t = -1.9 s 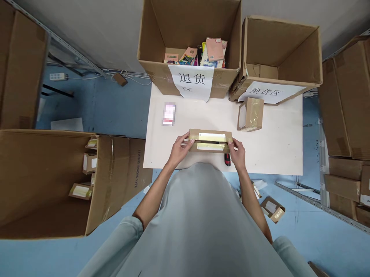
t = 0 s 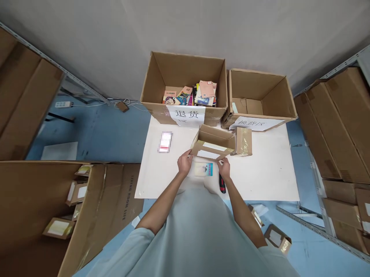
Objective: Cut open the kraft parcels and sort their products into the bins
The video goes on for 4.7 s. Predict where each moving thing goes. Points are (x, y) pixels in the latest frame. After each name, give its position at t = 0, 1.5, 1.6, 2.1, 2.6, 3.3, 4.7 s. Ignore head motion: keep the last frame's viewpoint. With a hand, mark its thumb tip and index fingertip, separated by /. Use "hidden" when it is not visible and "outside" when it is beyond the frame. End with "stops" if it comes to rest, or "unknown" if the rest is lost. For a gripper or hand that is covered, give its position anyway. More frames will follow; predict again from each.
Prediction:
small blue and yellow picture book: (203, 169) (217, 167) (219, 168) (216, 160) (216, 165) (207, 167) (204, 163)
white foam wrapping sheet: (203, 180) (198, 193) (207, 197) (202, 195) stops
left hand: (192, 156)/(191, 150) (206, 174)/(205, 173) (209, 176)/(208, 175) (208, 177)/(212, 172) (203, 173)/(201, 159) (190, 170)/(192, 167) (194, 164)/(189, 172)
right hand: (217, 160)/(218, 159) (232, 160)/(230, 158) (234, 160)/(231, 157) (209, 171)/(211, 165) (226, 176)/(220, 168) (218, 172)/(213, 168) (216, 163)/(214, 167)

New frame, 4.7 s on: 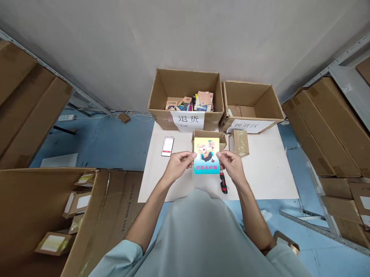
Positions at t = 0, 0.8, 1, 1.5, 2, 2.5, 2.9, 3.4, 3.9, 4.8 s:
open kraft box with white labels: (209, 136) (209, 136) (209, 136) (209, 136) (209, 136) (209, 142) (202, 144) (205, 156) (200, 167) (329, 267)
small blue and yellow picture book: (206, 155) (206, 103) (204, 94) hidden hidden hidden hidden hidden hidden hidden
white foam wrapping sheet: (206, 183) (206, 183) (206, 183) (203, 173) (208, 160) (231, 133) (213, 142) (205, 155) (198, 167) (290, 239)
left hand: (198, 154)/(194, 163) (189, 115)/(187, 108) (189, 127)/(187, 119) (208, 176)/(202, 175) (210, 158)/(209, 155) (200, 148)/(205, 143) (194, 158)/(199, 160) (194, 172)/(199, 174) unknown
right hand: (217, 152)/(216, 158) (218, 122)/(218, 114) (213, 137)/(211, 134) (202, 177)/(204, 174) (212, 171)/(208, 156) (232, 139)/(233, 131) (218, 150)/(213, 142) unknown

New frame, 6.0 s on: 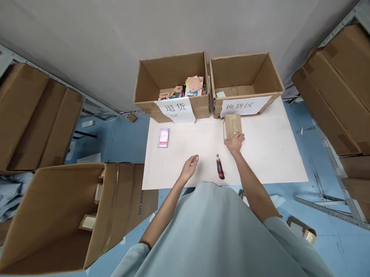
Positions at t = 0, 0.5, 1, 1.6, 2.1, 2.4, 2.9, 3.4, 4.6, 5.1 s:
small taped kraft parcel: (232, 127) (189, 166) (194, 170) (192, 160) (193, 158) (192, 161) (191, 167) (202, 169) (192, 169) (196, 175)
left hand: (198, 158)/(200, 156) (177, 168)/(175, 154) (179, 180)/(183, 167) (181, 169)/(181, 164) (184, 172)/(181, 163) (178, 166)/(177, 160) (180, 172)/(176, 167) (195, 177)/(197, 170) (181, 173)/(179, 174) (186, 189)/(183, 189)
right hand: (226, 141)/(235, 133) (201, 178)/(197, 160) (200, 176)/(209, 169) (205, 162)/(208, 163) (203, 170)/(206, 165) (205, 164)/(207, 158) (204, 169)/(209, 167) (221, 168)/(222, 167) (204, 166)/(207, 168) (210, 184)/(213, 184)

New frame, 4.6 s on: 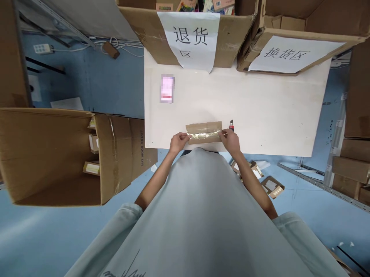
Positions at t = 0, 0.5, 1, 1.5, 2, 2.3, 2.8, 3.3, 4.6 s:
small taped kraft parcel: (204, 133) (208, 141) (210, 125) (210, 123) (207, 126) (204, 132) stops
red and black utility knife: (232, 127) (232, 127) (232, 127) (232, 128) (227, 126) (223, 127) (186, 136) (184, 134) (228, 131)
left hand: (190, 136)/(187, 136) (195, 152)/(191, 151) (195, 127)/(195, 127) (195, 126)/(193, 123) (191, 128)/(192, 124) (189, 134)/(188, 129) stops
right hand: (218, 132)/(220, 134) (221, 150)/(223, 151) (228, 127)/(226, 131) (230, 134)/(232, 132) (230, 127)/(226, 126) (229, 131)/(228, 126) (198, 137)/(200, 133) (203, 136)/(200, 132) (231, 134)/(229, 132)

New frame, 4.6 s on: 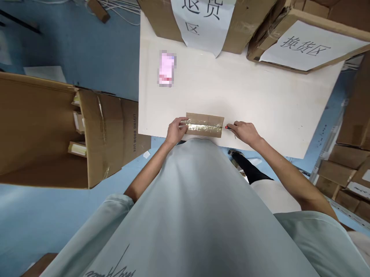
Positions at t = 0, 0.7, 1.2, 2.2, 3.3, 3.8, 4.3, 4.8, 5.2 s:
small taped kraft parcel: (205, 125) (189, 126) (183, 128) (195, 118) (195, 120) (196, 118) (195, 116) (193, 119) (187, 122)
red and black utility knife: (230, 127) (222, 114) (206, 126) (189, 127) (186, 134) (218, 118) (214, 118) (221, 114) (210, 123)
left hand: (186, 126)/(188, 120) (171, 132)/(170, 126) (171, 131)/(167, 124) (183, 113)/(180, 113) (181, 117)/(182, 115) (182, 115)/(185, 108) (204, 117)/(205, 112) (198, 123)/(199, 115) (183, 130)/(185, 122)
right hand: (231, 129)/(229, 127) (222, 116)/(219, 117) (204, 122)/(200, 125) (190, 131)/(188, 122) (188, 144)/(189, 137) (216, 121)/(219, 120) (215, 121)/(214, 120) (220, 116)/(219, 115) (207, 115)/(208, 119)

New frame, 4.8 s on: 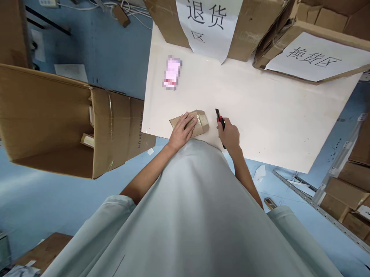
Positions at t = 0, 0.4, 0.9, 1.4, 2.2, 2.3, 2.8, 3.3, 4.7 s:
small taped kraft parcel: (191, 124) (187, 126) (195, 126) (209, 123) (209, 123) (209, 123) (210, 123) (211, 122) (206, 125)
red and black utility knife: (220, 121) (210, 128) (220, 135) (206, 131) (194, 128) (194, 130) (197, 136) (200, 127) (233, 128)
left hand: (196, 128)/(198, 120) (181, 134)/(184, 126) (180, 131)/(183, 125) (190, 119)/(191, 116) (193, 118)/(192, 117) (192, 118)/(192, 117) (191, 118)/(192, 117) (195, 123)/(192, 116) (189, 123)/(188, 116)
right hand: (219, 123)/(219, 121) (208, 120)/(208, 124) (218, 127)/(219, 130) (205, 134)/(206, 130) (194, 132)/(198, 130) (196, 134)/(198, 135) (197, 139)/(199, 138) (206, 130)/(202, 126) (232, 129)/(228, 126)

